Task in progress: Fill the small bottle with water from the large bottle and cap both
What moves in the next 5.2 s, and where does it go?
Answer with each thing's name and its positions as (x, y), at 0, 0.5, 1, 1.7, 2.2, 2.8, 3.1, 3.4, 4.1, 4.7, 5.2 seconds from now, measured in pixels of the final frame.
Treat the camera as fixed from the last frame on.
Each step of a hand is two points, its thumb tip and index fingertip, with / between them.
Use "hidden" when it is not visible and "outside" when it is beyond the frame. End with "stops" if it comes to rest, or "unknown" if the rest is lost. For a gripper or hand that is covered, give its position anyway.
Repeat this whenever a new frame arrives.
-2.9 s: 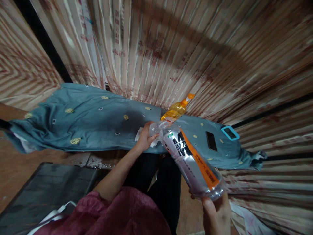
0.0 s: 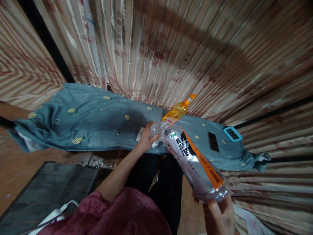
right hand: (208, 192)/(211, 176) (206, 193)/(213, 178) (206, 192)/(210, 177) (207, 192)/(211, 175) (205, 194)/(210, 181) (206, 193)/(213, 180) (203, 193)/(211, 177) (206, 192)/(206, 175) (211, 191)/(204, 179) (214, 190)/(205, 178) (211, 193)/(207, 176)

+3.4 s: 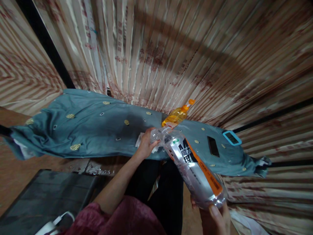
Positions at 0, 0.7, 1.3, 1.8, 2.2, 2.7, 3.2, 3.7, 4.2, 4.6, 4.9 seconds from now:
right hand: (208, 201)/(207, 183) (213, 200)/(206, 187) (216, 199)/(207, 186) (213, 202)/(208, 183) (215, 203)/(212, 184) (216, 204)/(215, 184) (216, 204)/(214, 184) (219, 201)/(216, 180) (220, 200)/(216, 181) (217, 200)/(216, 179) (218, 199)/(217, 177)

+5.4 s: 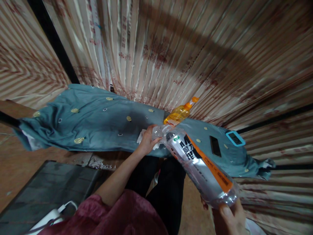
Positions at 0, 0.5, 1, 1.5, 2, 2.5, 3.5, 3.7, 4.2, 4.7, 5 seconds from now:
right hand: (221, 196)/(219, 175) (222, 196)/(218, 177) (222, 197)/(220, 175) (220, 197)/(218, 176) (215, 202)/(216, 178) unknown

